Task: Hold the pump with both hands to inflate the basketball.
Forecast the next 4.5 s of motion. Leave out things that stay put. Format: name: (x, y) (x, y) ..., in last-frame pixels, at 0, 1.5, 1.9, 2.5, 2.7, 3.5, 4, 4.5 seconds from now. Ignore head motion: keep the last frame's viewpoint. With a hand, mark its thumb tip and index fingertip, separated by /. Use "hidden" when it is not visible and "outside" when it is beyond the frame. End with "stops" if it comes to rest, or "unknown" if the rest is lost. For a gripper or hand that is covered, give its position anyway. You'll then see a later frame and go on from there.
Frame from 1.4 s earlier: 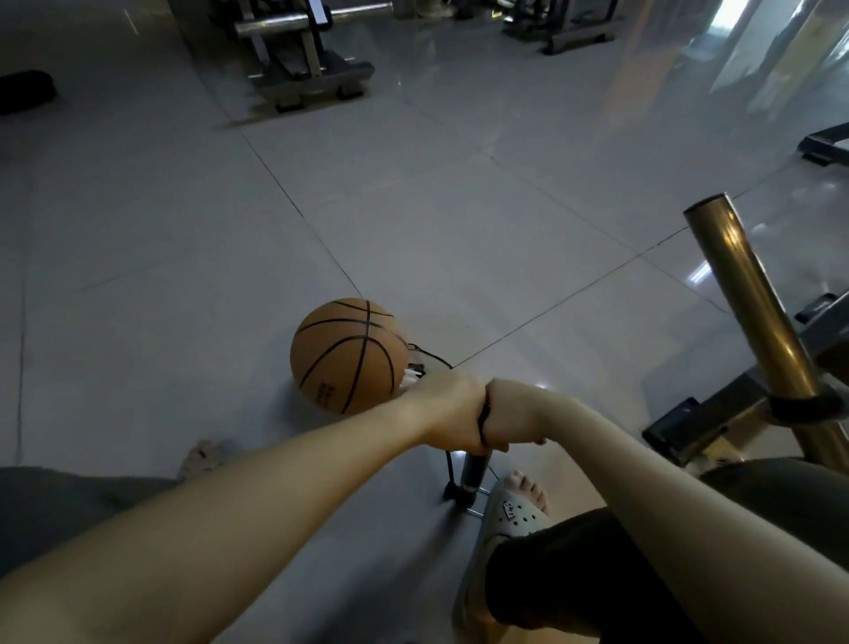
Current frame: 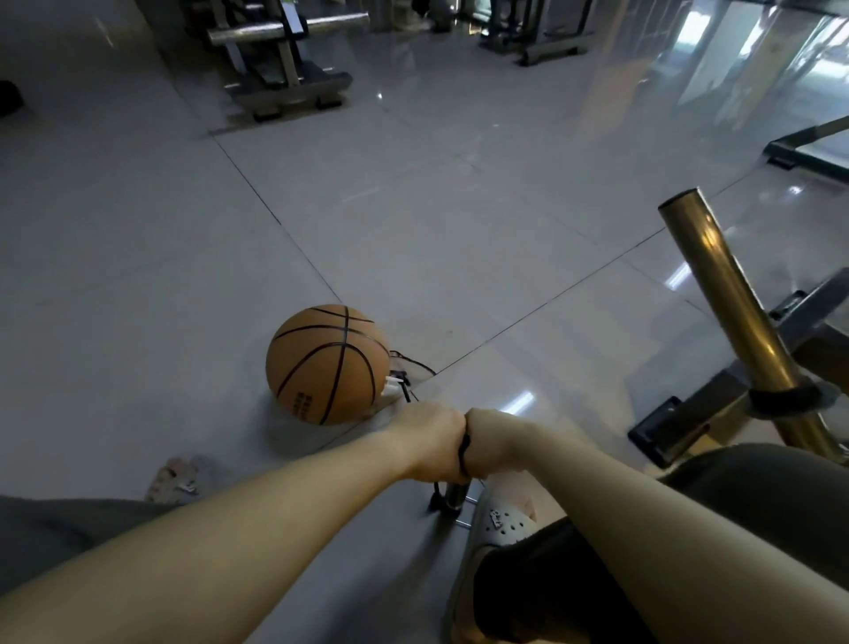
black hand pump with hose: (455, 494) (462, 451) (451, 500) (461, 427) (456, 469) (459, 428) (448, 477) (459, 423)
left hand: (467, 470)/(450, 454) (473, 417)/(495, 396) (460, 462)/(448, 454) (444, 370)/(458, 363) (448, 422)/(444, 426) (444, 361)/(452, 358) (440, 437)/(436, 437) (433, 355)/(444, 353)
right hand: (475, 469)/(477, 464) (495, 403)/(493, 396) (466, 469)/(467, 463) (489, 378)/(481, 374) (484, 437)/(483, 435) (490, 371)/(481, 371) (461, 450)/(461, 448) (484, 364)/(477, 365)

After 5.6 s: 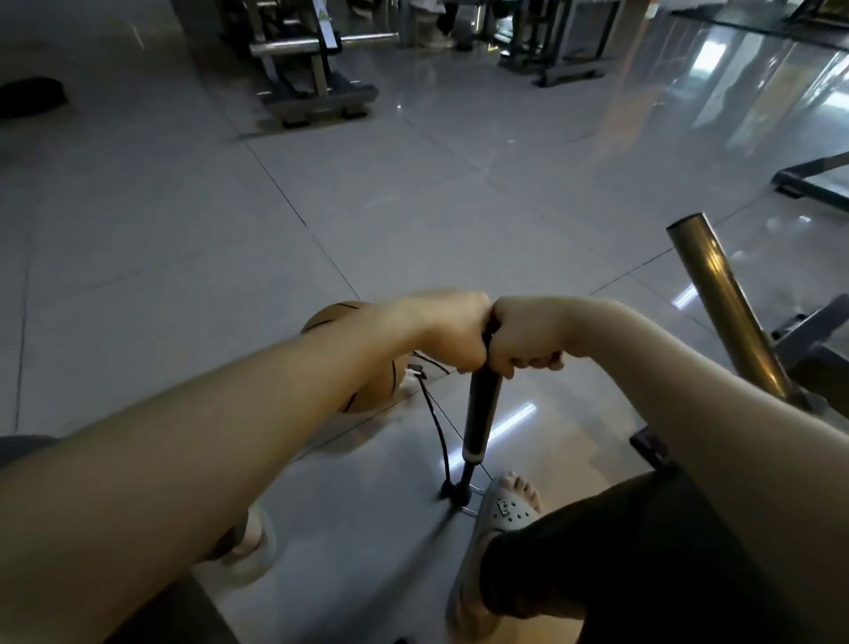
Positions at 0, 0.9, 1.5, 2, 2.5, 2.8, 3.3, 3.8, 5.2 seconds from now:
orange basketball: (370, 380) (370, 380) (370, 380) (370, 380) (370, 380) (370, 380) (370, 380) (370, 380) (349, 348)
black hand pump with hose: (480, 412) (479, 416) (467, 466) (480, 415) (468, 468) (480, 402) (464, 472) (481, 411) (459, 431)
left hand: (467, 356)/(473, 354) (471, 365)/(474, 364) (469, 428)/(464, 427) (482, 375)/(476, 366) (469, 438)/(465, 433) (480, 346)/(485, 341) (464, 438)/(465, 436) (470, 358)/(474, 352) (377, 363)/(332, 307)
right hand: (510, 371)/(500, 370) (510, 376)/(505, 375) (484, 443)/(485, 440) (506, 376)/(502, 374) (489, 446)/(493, 446) (514, 350)/(502, 351) (476, 448)/(482, 443) (484, 377)/(497, 364) (456, 402)/(471, 403)

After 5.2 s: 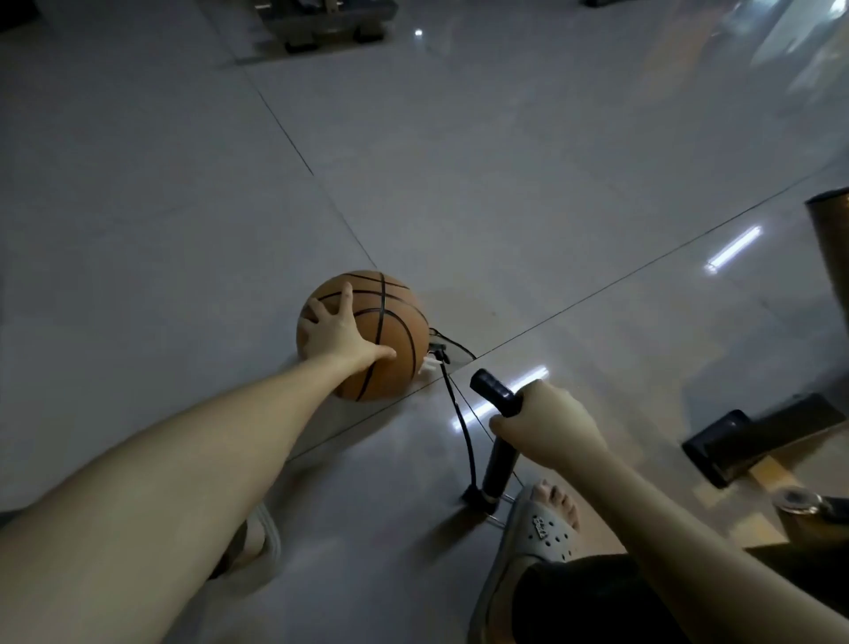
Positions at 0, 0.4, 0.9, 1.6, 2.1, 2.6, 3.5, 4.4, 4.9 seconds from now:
orange basketball: (363, 335) (353, 353) (361, 347) (355, 358) stops
black hand pump with hose: (501, 459) (496, 463) (499, 453) (532, 439) (497, 492) (529, 445) (512, 476) (504, 496) (512, 458)
left hand: (397, 354)/(344, 284) (388, 378)/(320, 310) (391, 365)/(329, 307) (537, 400)/(534, 385) (493, 448)/(486, 442) (535, 418)/(546, 400) (506, 460)/(512, 457) (510, 466)/(511, 467) (512, 419)/(513, 414)
right hand: (500, 422)/(519, 424) (481, 432)/(498, 419) (502, 406)/(517, 407) (558, 412)/(581, 388) (514, 467)/(517, 461) (565, 429)/(572, 403) (524, 488)/(539, 456) (519, 493)/(523, 468) (525, 442)/(535, 421)

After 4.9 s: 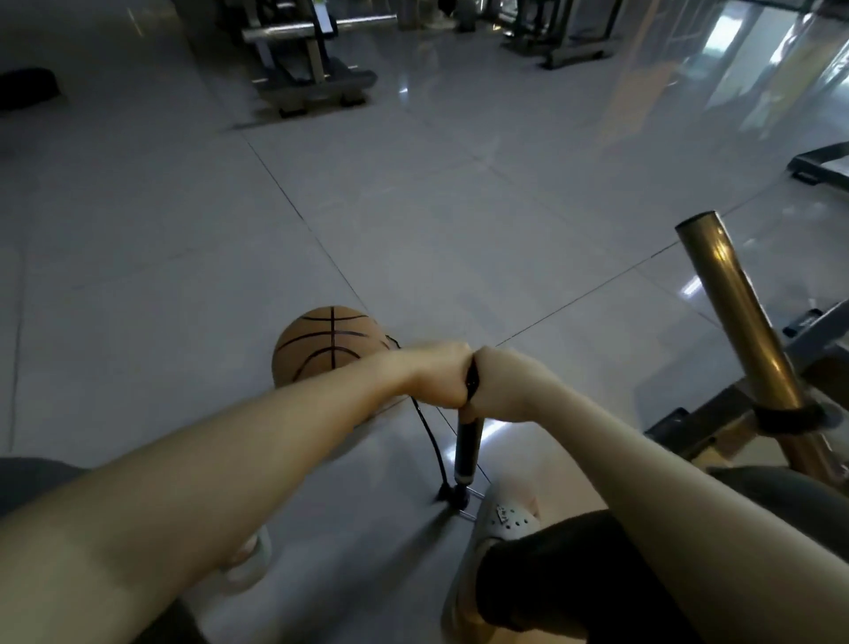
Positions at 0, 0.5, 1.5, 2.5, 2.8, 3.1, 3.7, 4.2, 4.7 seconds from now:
orange basketball: (329, 345) (329, 345) (329, 345) (329, 345) (322, 348) (324, 347) (315, 358) (310, 366) (326, 359)
black hand pump with hose: (467, 445) (460, 497) (459, 497) (466, 467) (468, 469) (468, 469) (468, 469) (468, 469) (475, 465)
left hand: (454, 402)/(455, 398) (451, 458)/(452, 463) (447, 465)/(449, 466) (452, 449)/(449, 431) (323, 320)/(303, 331) (304, 317)/(286, 338) (262, 302)/(224, 325) (329, 343)/(299, 324) (433, 374)/(422, 365)
right hand: (462, 418)/(472, 402) (466, 488)/(469, 464) (469, 490)/(472, 488) (475, 472)/(470, 447) (367, 323)/(382, 312) (342, 313)/(371, 324) (346, 300)/(381, 303) (350, 324)/(353, 341) (463, 433)/(487, 424)

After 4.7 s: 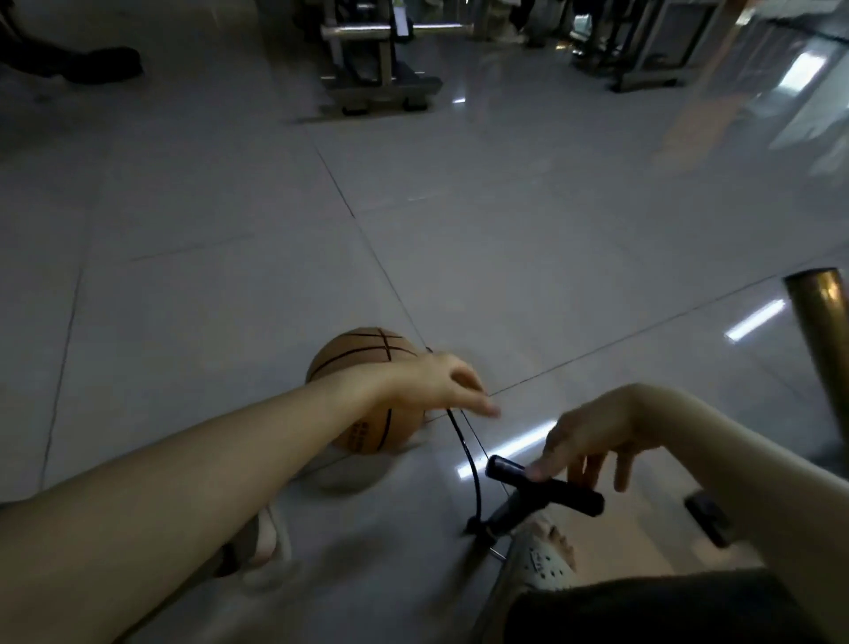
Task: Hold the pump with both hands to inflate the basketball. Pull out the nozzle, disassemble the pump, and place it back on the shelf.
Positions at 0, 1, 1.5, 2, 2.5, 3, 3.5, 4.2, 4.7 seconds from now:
orange basketball: (367, 378) (367, 378) (367, 378) (367, 378) (367, 378) (367, 378) (386, 349) (347, 359) (347, 360)
black hand pump with hose: (520, 506) (507, 521) (523, 492) (505, 528) (515, 504) (510, 511) (523, 513) (496, 497) (495, 496)
left hand: (501, 408)/(484, 393) (520, 489)/(517, 489) (526, 450)/(523, 450) (518, 501)/(509, 499) (523, 462)/(517, 460) (517, 497)/(510, 472) (416, 392)/(422, 337) (396, 389)/(391, 337) (397, 384)/(389, 335)
right hand: (530, 480)/(545, 467) (535, 513)/(552, 500) (532, 470)/(573, 457) (515, 512)/(549, 500) (523, 478)/(562, 466) (519, 514)/(558, 508) (461, 373)/(450, 367) (409, 377)/(408, 384) (409, 370)/(410, 378)

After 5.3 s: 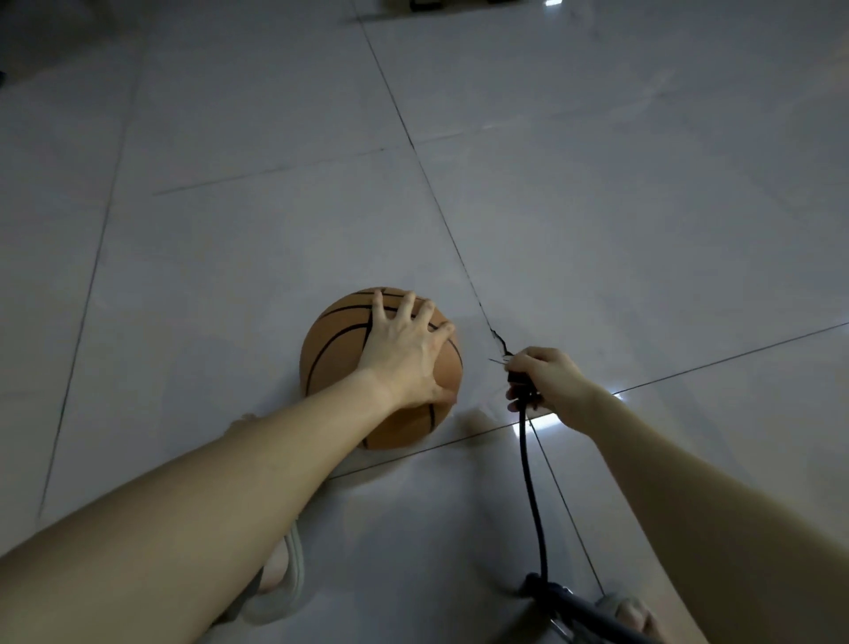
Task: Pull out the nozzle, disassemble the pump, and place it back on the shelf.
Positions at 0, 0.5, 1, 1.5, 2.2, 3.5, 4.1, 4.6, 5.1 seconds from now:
orange basketball: (381, 368) (371, 388) (346, 398) stops
black hand pump with hose: (594, 619) outside outside outside outside outside outside outside outside
left hand: (459, 394)/(449, 322) (427, 416)/(413, 315) (499, 445)/(503, 394) (524, 488)/(509, 484) (571, 512)/(549, 512) (607, 472)/(602, 455) (621, 503)/(617, 486) (608, 503)/(606, 490) (581, 477)/(603, 462)
right hand: (510, 367)/(511, 375) (464, 429)/(450, 399) (508, 422)/(494, 428) (621, 621)/(638, 591) outside (643, 550)/(563, 555) (711, 502)/(570, 527) (663, 482)/(605, 565) (634, 521)/(600, 536)

